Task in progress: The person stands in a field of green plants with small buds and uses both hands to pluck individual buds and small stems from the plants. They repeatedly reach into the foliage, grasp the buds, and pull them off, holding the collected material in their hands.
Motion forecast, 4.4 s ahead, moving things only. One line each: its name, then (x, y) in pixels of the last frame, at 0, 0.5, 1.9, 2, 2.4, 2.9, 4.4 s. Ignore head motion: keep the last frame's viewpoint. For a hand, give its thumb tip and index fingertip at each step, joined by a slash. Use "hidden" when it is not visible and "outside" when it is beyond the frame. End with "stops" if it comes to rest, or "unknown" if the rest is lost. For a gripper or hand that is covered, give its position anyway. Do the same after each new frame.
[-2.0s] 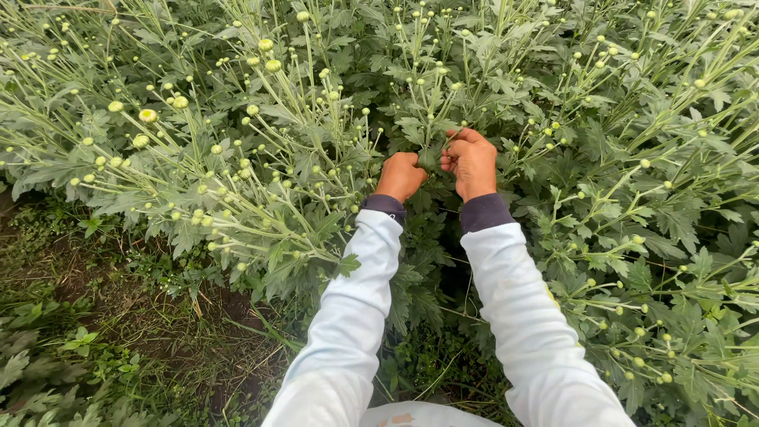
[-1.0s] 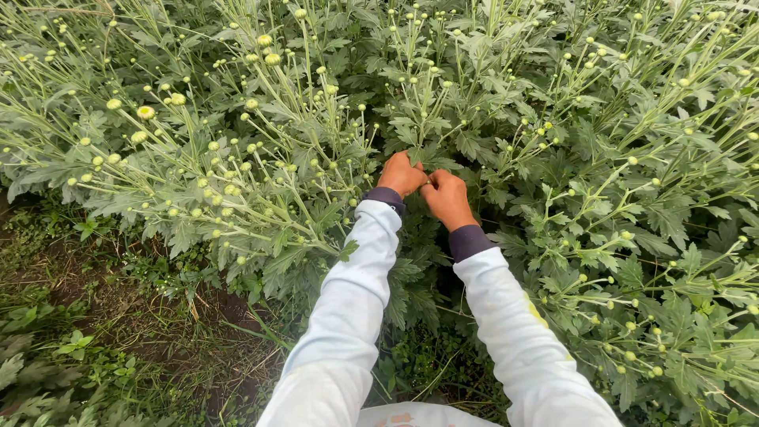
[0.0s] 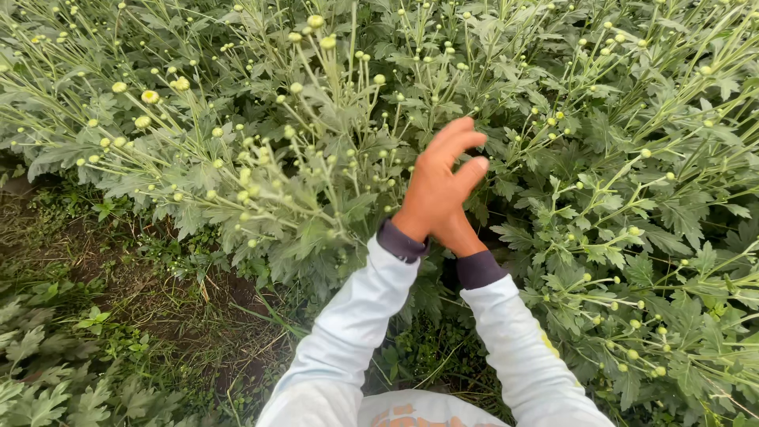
leafy chrysanthemum stem with buds: (306, 204) (352, 205) (395, 214) (410, 208) (429, 211) (431, 196) (439, 199)
left hand: (480, 158)/(484, 139) (427, 266)/(427, 239) (417, 274)/(410, 251) (423, 270)/(416, 249) (440, 258)/(437, 282) (454, 257)/(468, 247) (461, 264)/(469, 262)
right hand: (422, 214)/(422, 199) (494, 207)/(493, 212) (438, 247)/(435, 235) (439, 244)/(439, 228) (469, 260)/(472, 255) (470, 268)/(471, 259) (473, 282)/(477, 284)

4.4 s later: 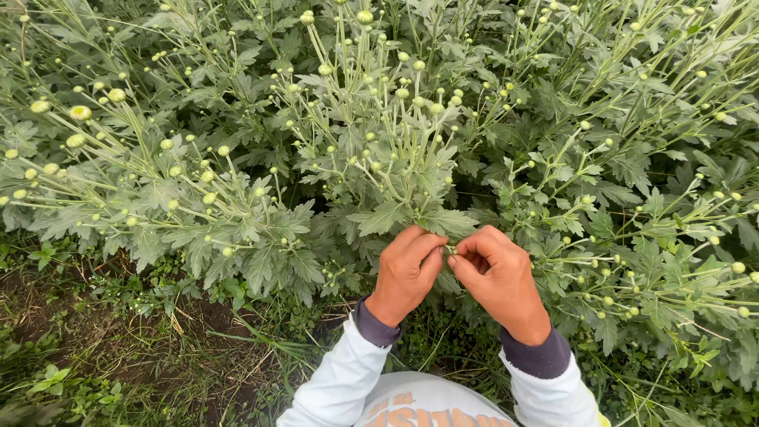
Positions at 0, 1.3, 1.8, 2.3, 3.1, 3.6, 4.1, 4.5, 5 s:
leafy chrysanthemum stem with buds: (413, 176) (413, 188) (461, 200) (468, 208) (468, 208) (462, 204) (477, 204) (464, 212) (469, 210)
left hand: (439, 243)/(447, 239) (444, 259)/(452, 258) (470, 277)/(468, 284) (462, 275)/(464, 286) (450, 260)/(455, 253) (453, 264)/(454, 252) (461, 274)/(469, 256) (469, 261)/(472, 241) (464, 264)/(472, 250)
right hand: (453, 258)/(458, 260) (473, 255)/(459, 258) (453, 248)/(465, 253) (473, 254)/(468, 253) (471, 255)/(464, 252) (488, 252)/(481, 258) (488, 243)/(492, 248) (493, 254)/(492, 230) (505, 249)/(495, 235)

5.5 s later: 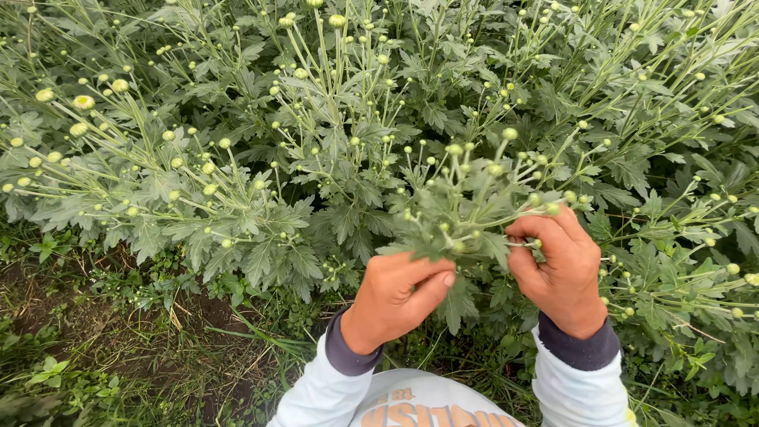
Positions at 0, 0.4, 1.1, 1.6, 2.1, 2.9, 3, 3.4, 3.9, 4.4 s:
leafy chrysanthemum stem with buds: (472, 209) (512, 212) (530, 216) (533, 216) (524, 216) (535, 227) (533, 225) (532, 224) (524, 225) (517, 236)
left hand: (448, 272)/(457, 270) (459, 241)/(464, 234) (466, 262)/(478, 252) (469, 265)/(480, 254) (471, 265)/(479, 254) (473, 264)/(469, 265) (475, 267)/(468, 265) (477, 274)/(467, 272) (478, 277)/(485, 271) (483, 286)/(488, 278)
right hand: (518, 231)/(512, 234) (535, 221)/(526, 224) (484, 273)/(489, 262) (502, 271)/(494, 264) (504, 276)/(492, 266) (507, 279)/(501, 260) (503, 278)/(499, 254) (498, 274)/(495, 266) (512, 283)/(499, 276) (508, 295)/(492, 285)

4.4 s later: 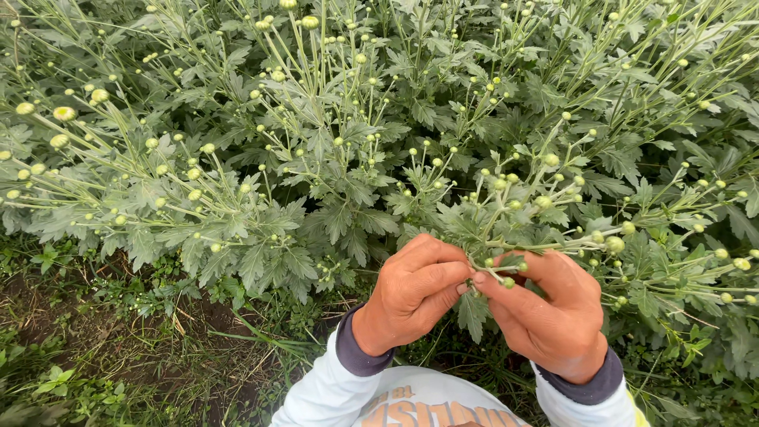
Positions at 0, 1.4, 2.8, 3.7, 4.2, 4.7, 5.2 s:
leafy chrysanthemum stem with buds: (500, 230) (497, 247) (509, 252) (505, 253) (496, 256) (490, 274) (482, 278)
left hand: (467, 281)/(472, 274) (487, 304)/(481, 295) (528, 322)/(516, 276) (518, 295)/(507, 291) (513, 299)/(506, 293) (502, 324)/(494, 314) (494, 337)/(490, 320)
right hand: (494, 290)/(478, 279) (516, 302)/(512, 294) (591, 312)/(602, 280) (613, 291)/(591, 301) (553, 272)/(545, 262) (597, 282)/(571, 258) (539, 274)/(529, 275)

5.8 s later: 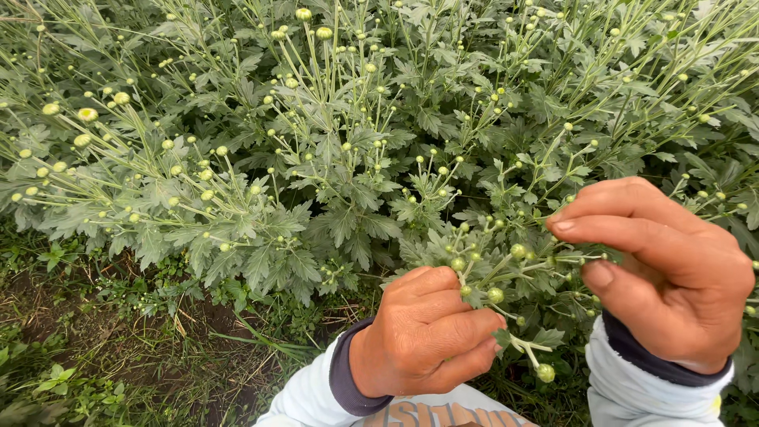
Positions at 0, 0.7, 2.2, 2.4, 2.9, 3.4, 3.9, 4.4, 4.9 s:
leafy chrysanthemum stem with buds: (489, 282) (490, 283) (492, 288) (487, 287) (476, 270) (480, 284) (447, 291) (441, 296) (435, 295)
left hand: (498, 337)/(496, 321) (505, 339)/(502, 327) (519, 339)/(518, 334) (517, 338)/(516, 333) (515, 336)/(508, 329) (475, 339)/(485, 318) (423, 375)/(444, 354) (428, 381)/(442, 362) (421, 373)/(433, 355)
right hand: (591, 269)/(565, 227) (561, 248)/(549, 251) (529, 270)/(517, 291) (530, 285)/(520, 296) (522, 287)/(519, 297) (554, 272)/(525, 172) (472, 266)/(457, 230) (469, 265)/(448, 245) (461, 248)/(434, 239)

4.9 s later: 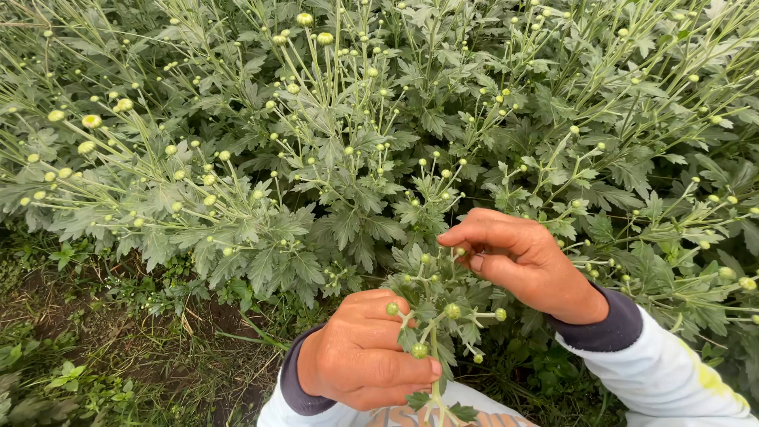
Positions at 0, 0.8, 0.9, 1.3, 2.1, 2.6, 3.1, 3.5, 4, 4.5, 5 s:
leafy chrysanthemum stem with buds: (439, 304) (417, 303) (414, 304) (406, 309) (396, 273) (421, 270) (463, 258) (466, 257) (465, 251) (447, 249) (390, 279)
left hand: (424, 384)/(436, 366) (388, 381)/(402, 363) (385, 384)/(396, 367) (374, 384)/(385, 367) (365, 340)/(371, 323) (330, 244)/(342, 219) (439, 230)/(440, 230) (441, 225)/(448, 224) (443, 219)/(427, 236) (431, 217)/(438, 213) (406, 226)/(408, 203)
right hand: (466, 255)/(439, 245) (484, 236)/(465, 235) (472, 237)/(461, 244) (440, 257)/(439, 255) (441, 230)/(434, 224) (423, 236)/(410, 220) (485, 199)/(479, 189) (477, 212)/(465, 211) (468, 193)/(447, 191) (480, 177)/(484, 180) (435, 280)/(420, 261)

